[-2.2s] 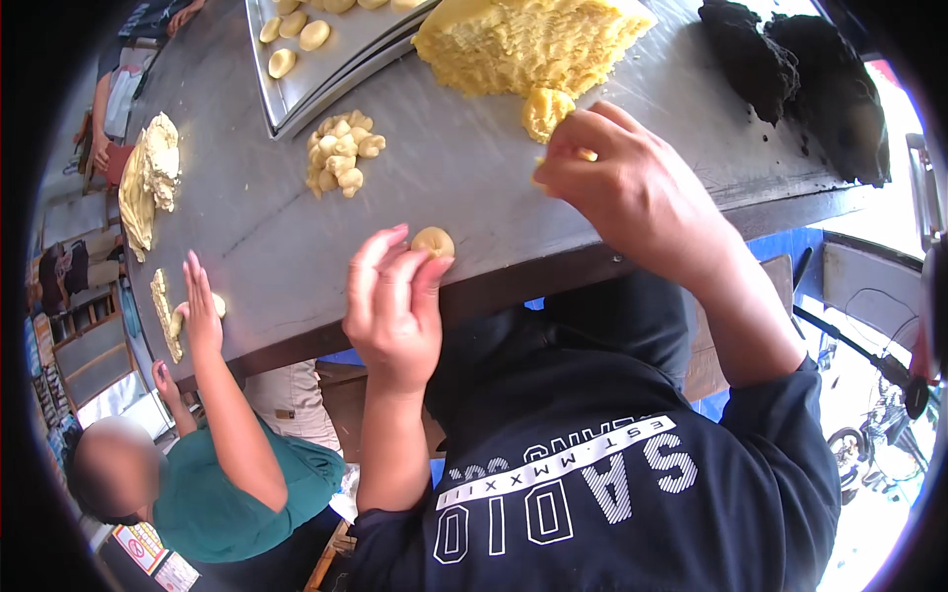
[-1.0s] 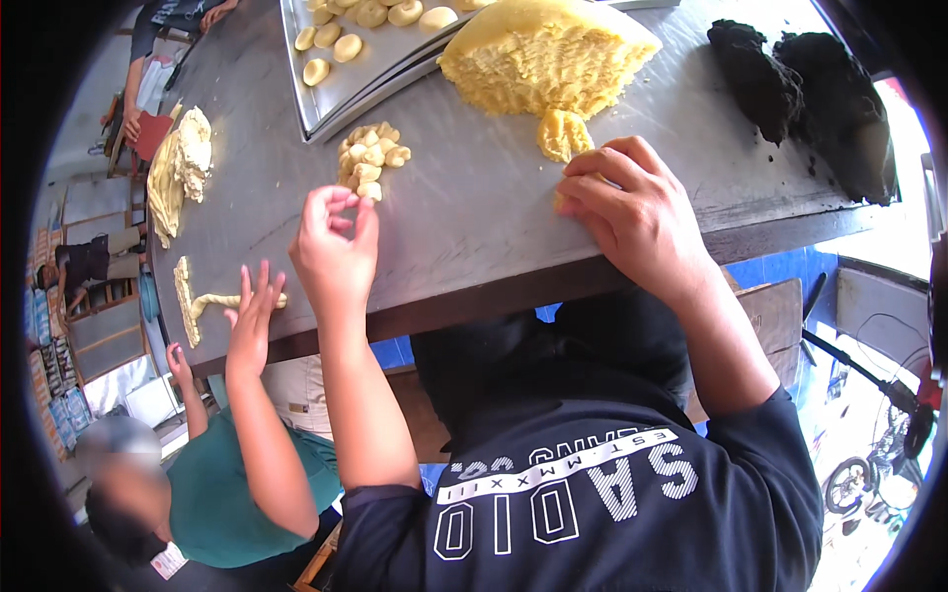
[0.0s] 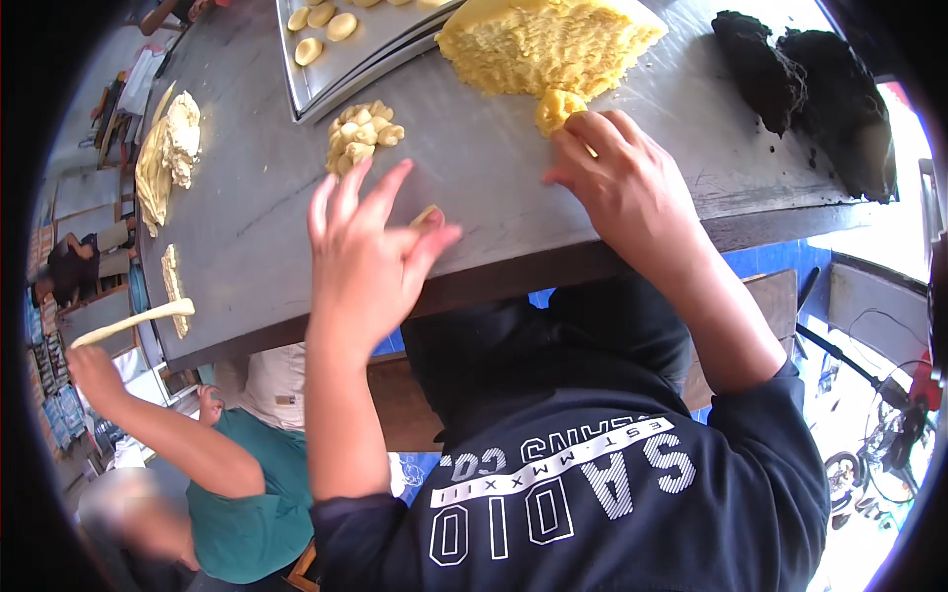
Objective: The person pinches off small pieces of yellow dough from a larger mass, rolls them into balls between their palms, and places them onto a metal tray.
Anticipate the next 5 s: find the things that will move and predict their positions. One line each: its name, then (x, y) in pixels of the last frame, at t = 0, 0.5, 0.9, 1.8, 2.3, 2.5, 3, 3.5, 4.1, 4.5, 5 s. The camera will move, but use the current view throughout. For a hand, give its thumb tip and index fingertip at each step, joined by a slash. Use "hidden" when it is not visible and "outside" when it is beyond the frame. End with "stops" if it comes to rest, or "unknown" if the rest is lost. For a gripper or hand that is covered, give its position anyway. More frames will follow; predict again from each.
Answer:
pale dough wrapper: (427, 219) (443, 231) (426, 227) (441, 232) (470, 260) (468, 249) (455, 223) (460, 245) (463, 238) (472, 248) (489, 261)
small portion of yellow filling: (574, 153) (573, 147) (602, 166) (455, 236) (473, 260) (471, 249) (456, 223) hidden hidden hidden hidden
left hand: (446, 221)/(430, 207) (491, 124)/(478, 147) (400, 206)/(387, 203) (468, 217)/(456, 194) (544, 305)/(488, 247) (534, 282)/(487, 239) (437, 196)/(479, 211) (470, 208)/(473, 235) (520, 269)/(483, 228) (530, 262)/(488, 229) (540, 263)/(492, 247)
right hand: (562, 171)/(564, 155) (580, 173)/(580, 157) (596, 186)/(591, 155) (485, 250)/(468, 223) (491, 241)/(460, 185) (521, 213)/(489, 174) (576, 153)/(572, 146) (613, 163)/(618, 158) (664, 91)/(659, 89) (522, 237)/(524, 211) (510, 223)/(485, 171)

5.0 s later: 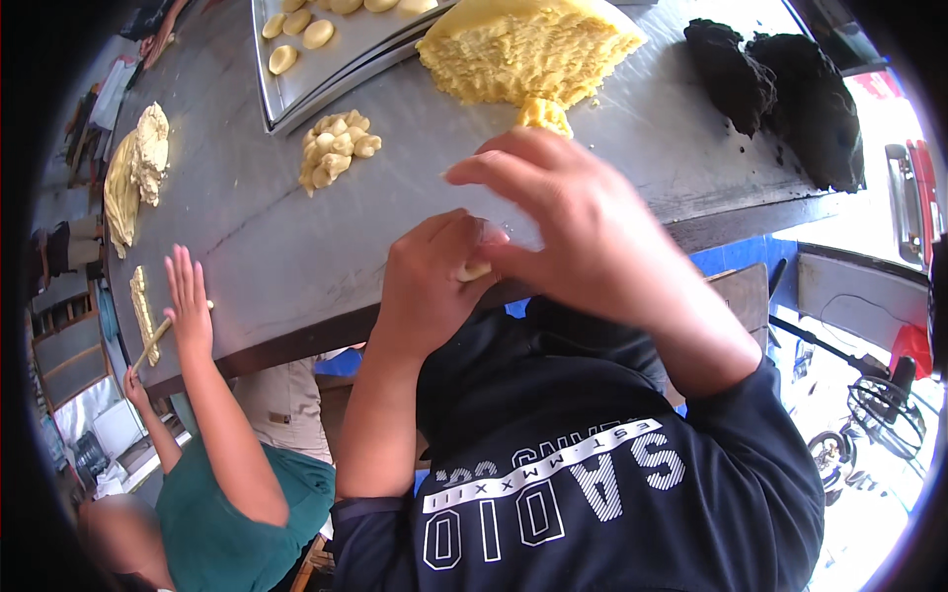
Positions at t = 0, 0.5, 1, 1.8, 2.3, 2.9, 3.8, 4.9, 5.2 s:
pale dough wrapper: (472, 269) (420, 245) (412, 214) (433, 233) (431, 233) (433, 239) (432, 235) hidden hidden
small lump of yellow filling: (544, 118) (546, 141) (508, 142) (541, 167) (592, 152) (564, 139) (574, 126) stops
small pale dough piece: hidden hidden hidden hidden hidden hidden hidden (315, 180) (288, 204)
left hand: (524, 269)/(476, 255) (467, 237)/(450, 251) (438, 232)/(434, 214) (445, 234)/(429, 188) (428, 246)/(424, 222) (429, 241)/(424, 198) (427, 206)/(415, 202) (315, 174)/(298, 169) (278, 200)/(273, 187)
right hand: (496, 229)/(474, 177) (539, 176)/(525, 165) (520, 147)/(518, 143) (542, 190)/(530, 169) (608, 178)/(595, 156) (582, 164)/(564, 151) (587, 193)/(566, 173) (552, 202)/(553, 173) (536, 214)/(530, 185)

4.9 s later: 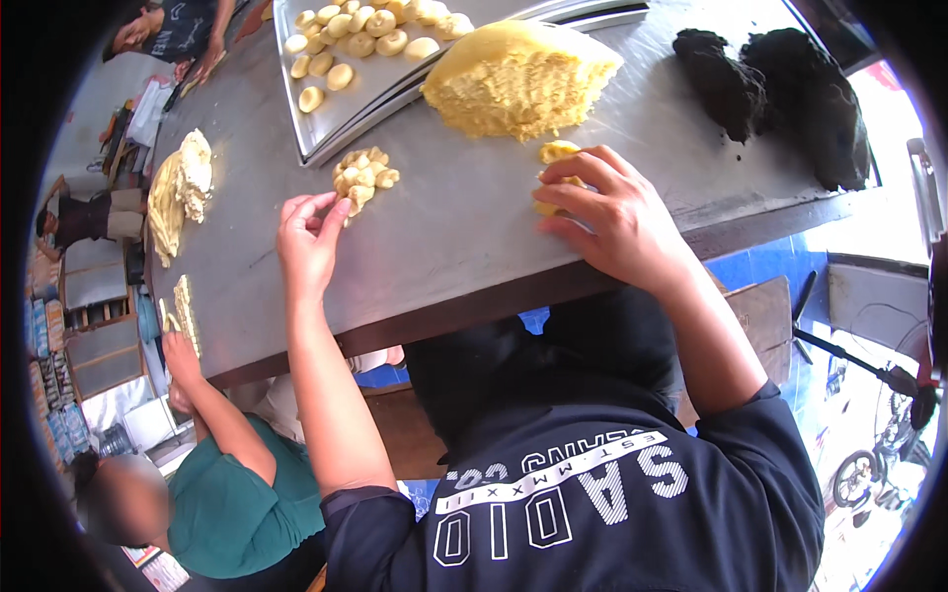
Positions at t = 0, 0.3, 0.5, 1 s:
small pale dough piece: (345, 209) (322, 230) (310, 251) (324, 245)
left hand: (345, 203)/(330, 199) (313, 226)/(308, 215) (301, 247)/(298, 230) (308, 243)/(310, 225)
right hand: (547, 224)/(545, 197) (529, 236)/(520, 210) (325, 438)/(311, 419) (354, 558)/(333, 535)

